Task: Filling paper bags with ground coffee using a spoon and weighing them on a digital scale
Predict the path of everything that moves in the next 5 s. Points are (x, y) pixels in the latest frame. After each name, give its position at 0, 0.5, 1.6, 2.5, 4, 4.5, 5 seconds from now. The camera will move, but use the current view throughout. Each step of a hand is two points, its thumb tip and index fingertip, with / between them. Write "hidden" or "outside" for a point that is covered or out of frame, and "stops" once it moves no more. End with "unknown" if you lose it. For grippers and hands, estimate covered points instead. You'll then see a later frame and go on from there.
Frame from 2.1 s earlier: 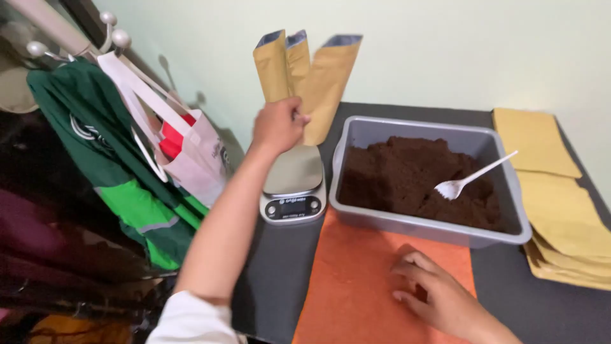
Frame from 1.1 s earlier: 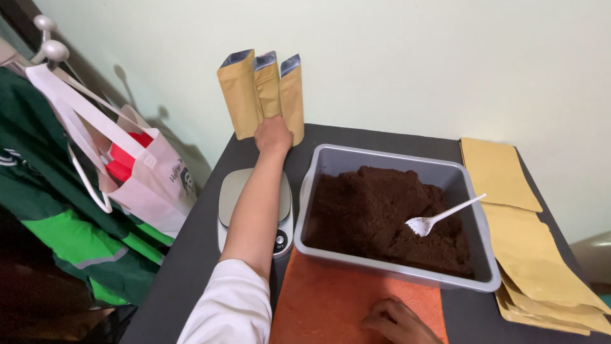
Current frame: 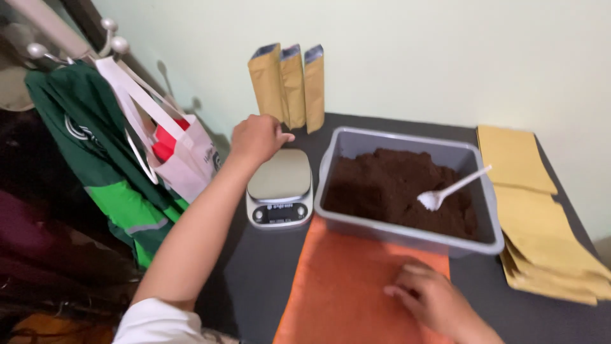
left hand: (292, 138)/(274, 144) (239, 169)/(227, 157) (222, 181)/(226, 189) (236, 175)/(232, 191) (307, 133)/(308, 144) (386, 164)/(351, 165) (351, 249)/(351, 245)
right hand: (387, 288)/(404, 296) (376, 282)/(395, 289) (387, 288)/(379, 270) (389, 288)/(379, 266) (384, 287)/(377, 269) (388, 290)/(379, 269) (444, 258)/(427, 253)

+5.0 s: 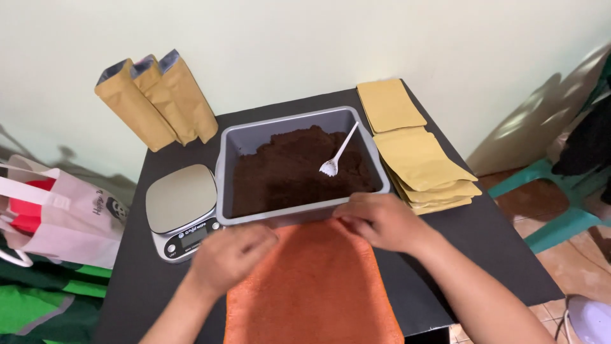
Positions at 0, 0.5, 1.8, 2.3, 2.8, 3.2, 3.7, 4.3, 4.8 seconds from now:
kraft paper pouch: (420, 160) (420, 160) (243, 242) (248, 254) (211, 271) (270, 245) (277, 242) (283, 225) (274, 232)
left hand: (269, 242)/(270, 238) (296, 276)/(300, 260) outside/(237, 307) unknown
right hand: (349, 216)/(335, 217) (451, 180)/(430, 164) (297, 288)/(291, 288) (308, 268)/(306, 280) (306, 272)/(293, 262) (328, 257)/(317, 243) (330, 249)/(331, 254) (343, 228)/(345, 237) (329, 238)/(334, 236)

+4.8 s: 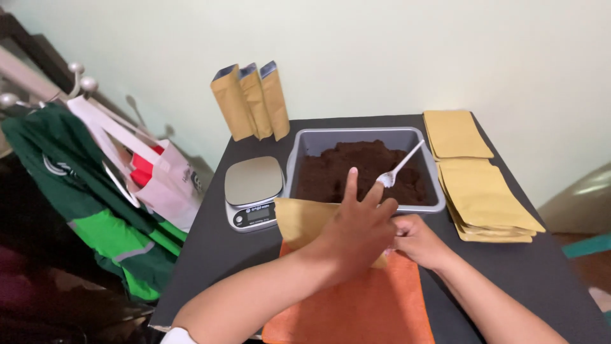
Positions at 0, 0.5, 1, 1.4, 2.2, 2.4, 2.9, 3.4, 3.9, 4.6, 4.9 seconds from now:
kraft paper pouch: (325, 229) (323, 227) (335, 222) (341, 227) (349, 224) (352, 225) (354, 227) (352, 220) (355, 226) (338, 225) (337, 223)
left hand: (396, 232)/(387, 225) (381, 219)/(378, 221) (366, 279)/(392, 222) (325, 240)/(362, 219) (320, 245)/(333, 207) (322, 258)/(334, 204) (322, 234)/(336, 206) (282, 201)/(276, 175) (292, 199)/(278, 174) (274, 196)/(253, 171) (273, 194)/(250, 168)
right hand: (377, 244)/(382, 243) (380, 238)/(376, 229) (385, 223)/(385, 220) (390, 223)/(386, 222) (397, 219)/(398, 210) (400, 221)/(397, 211) (406, 222)/(407, 219) (414, 219)/(416, 213) (419, 219)/(419, 213) (396, 226)/(393, 210) (391, 228)/(388, 210)

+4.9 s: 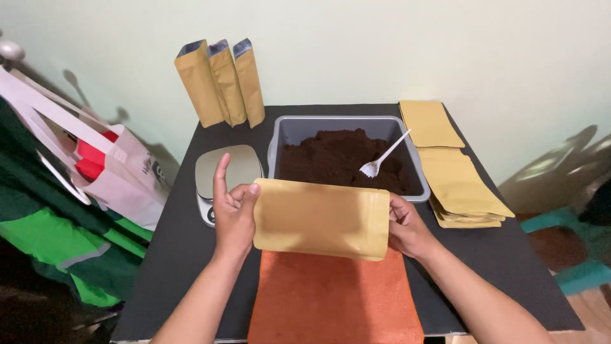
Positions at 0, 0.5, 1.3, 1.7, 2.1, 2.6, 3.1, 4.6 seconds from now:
kraft paper pouch: (321, 219) (325, 223) (330, 220) (341, 223) (339, 220) (343, 220) (351, 211) (345, 228)
left hand: (252, 189)/(224, 161) (335, 269)/(333, 239) (299, 215)/(320, 194) (301, 225)/(316, 194) (295, 213)/(316, 195) (310, 214)/(321, 192) (288, 201)/(264, 174) (330, 239)/(350, 214)
right hand: (376, 221)/(372, 203) (382, 223)/(378, 209) (376, 219)/(378, 224) (391, 221)/(394, 224) (399, 205)/(395, 211) (401, 202)/(398, 210) (417, 191)/(413, 193) (399, 200)/(394, 207)

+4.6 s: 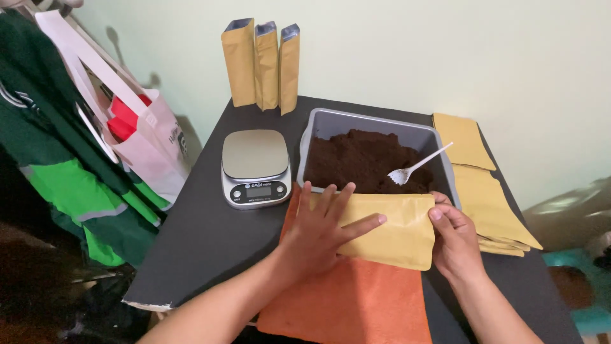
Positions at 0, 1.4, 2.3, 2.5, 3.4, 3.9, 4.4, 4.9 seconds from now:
kraft paper pouch: (372, 229) (362, 255) (341, 262) (343, 257) (340, 236) (336, 241) (337, 257) (351, 267)
left hand: (355, 238)/(387, 217) (380, 312)/(394, 242) (349, 311)/(338, 265) (347, 301)/(328, 264) (361, 278)/(328, 204) (352, 287)/(317, 191) (368, 300)/(328, 209) (369, 317)/(346, 230)
right hand: (432, 211)/(424, 217) (384, 278)/(391, 252) (379, 305)/(366, 288) (372, 310)/(367, 294) (351, 283)/(358, 211) (361, 279)/(353, 218) (350, 272)/(346, 218) (345, 264)/(356, 217)

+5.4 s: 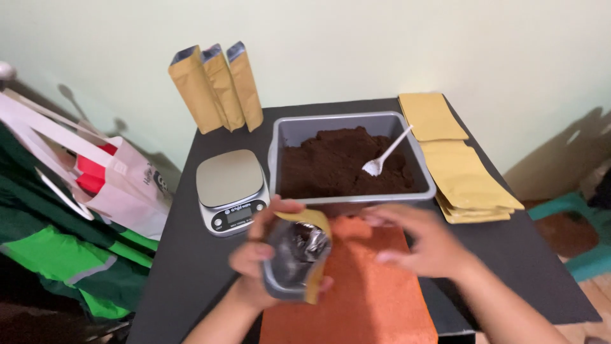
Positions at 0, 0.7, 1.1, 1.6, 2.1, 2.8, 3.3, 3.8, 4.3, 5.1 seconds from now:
kraft paper pouch: (298, 253) (221, 137) (216, 135) (234, 137) (237, 137) (239, 139) (241, 143) (240, 142) (242, 142) (245, 141)
white plastic spoon: (387, 153) (388, 143) (413, 130) (402, 142) (403, 156) (404, 157) (376, 160) (398, 155) (400, 160) (381, 159)
left hand: (327, 285)/(269, 251) (264, 154)/(185, 96) (251, 151)/(186, 95) (259, 156)/(209, 100) (263, 158)/(215, 100) (263, 160)/(220, 102) (264, 164)/(222, 105) (261, 163)/(222, 104) (262, 162)/(226, 106) (261, 162)/(230, 105)
right hand: (377, 262)/(365, 215) (396, 132)/(393, 134) (420, 122)/(420, 127) (410, 139)/(404, 143) (413, 152)/(404, 156) (409, 153)/(407, 160) (376, 153)/(375, 165) (405, 152)/(398, 156) (407, 156)/(404, 162) (381, 155)/(380, 168)

